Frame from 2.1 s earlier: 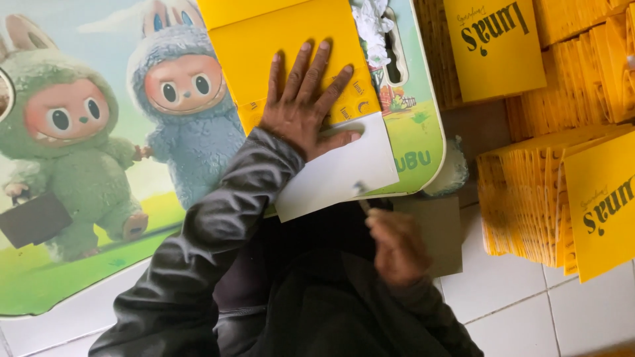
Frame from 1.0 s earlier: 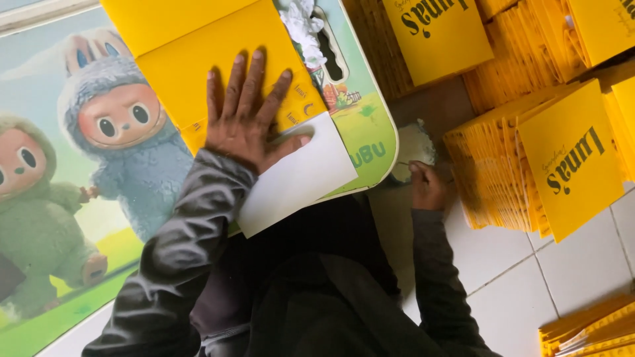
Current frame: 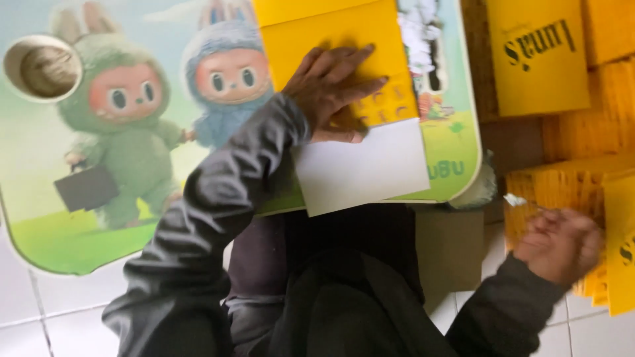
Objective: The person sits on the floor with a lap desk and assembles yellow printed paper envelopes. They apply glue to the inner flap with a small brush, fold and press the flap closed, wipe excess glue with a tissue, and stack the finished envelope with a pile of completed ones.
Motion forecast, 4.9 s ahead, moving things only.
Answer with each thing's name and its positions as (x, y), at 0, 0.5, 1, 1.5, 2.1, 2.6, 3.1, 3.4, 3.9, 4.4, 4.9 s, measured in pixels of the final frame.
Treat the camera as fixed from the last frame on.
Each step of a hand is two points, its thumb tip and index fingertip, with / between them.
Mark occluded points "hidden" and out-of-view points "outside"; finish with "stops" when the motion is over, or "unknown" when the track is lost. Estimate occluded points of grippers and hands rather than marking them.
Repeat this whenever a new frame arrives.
yellow paper envelope: (335, 67) (335, 67) (335, 67) (335, 67) (335, 67) (335, 67) (335, 67) (335, 67) (335, 67) (335, 67) (350, 101)
small glue brush: (531, 204) (313, 170) (305, 163) (315, 189) (316, 212) (302, 169) (308, 173) (318, 205) (328, 222) (456, 224) (412, 285)
left hand: (358, 137)/(382, 82) (337, 149)/(375, 89) (344, 142)/(374, 88) (336, 150)/(377, 90) (335, 150)/(373, 89) (334, 147)/(375, 89) (334, 149)/(374, 87) (336, 150)/(372, 88) (335, 152)/(371, 89) (336, 160)/(375, 99) (373, 133)/(376, 122)
right hand: (568, 215)/(560, 221) (331, 165)/(328, 162) (319, 161)/(316, 157) (326, 184)/(324, 181) (326, 207)/(326, 205) (315, 174)/(311, 170) (318, 176)/(313, 171) (330, 207)/(326, 202) (339, 244)/(335, 236) (492, 239)/(491, 237) (437, 270)/(424, 268)

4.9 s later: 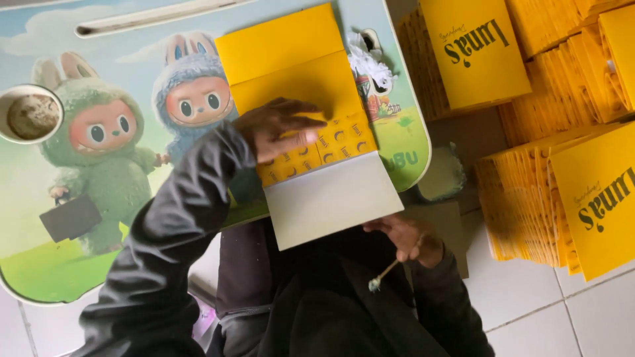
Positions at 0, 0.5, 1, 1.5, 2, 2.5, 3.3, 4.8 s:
yellow paper envelope: (303, 114) (300, 95) (301, 101) stops
small glue brush: (389, 270) (463, 209) hidden hidden hidden hidden hidden hidden
crumpled white tissue: (369, 65) (369, 65) (369, 65) (363, 61) (348, 89) (272, 136) (236, 153) (326, 75)
left hand: (321, 134)/(328, 128) (315, 124)/(346, 90) (334, 146)/(343, 140) (333, 157)/(343, 147) (336, 175)/(347, 143) (344, 210)/(339, 169) (339, 173)/(333, 169) (334, 172)/(356, 155)
right hand: (409, 251)/(398, 252) (495, 214)/(486, 207) (425, 230)/(436, 218) (377, 72)/(358, 57) (352, 123)/(347, 91) (301, 164)/(270, 140) (267, 161)/(240, 158) (356, 87)/(333, 61)

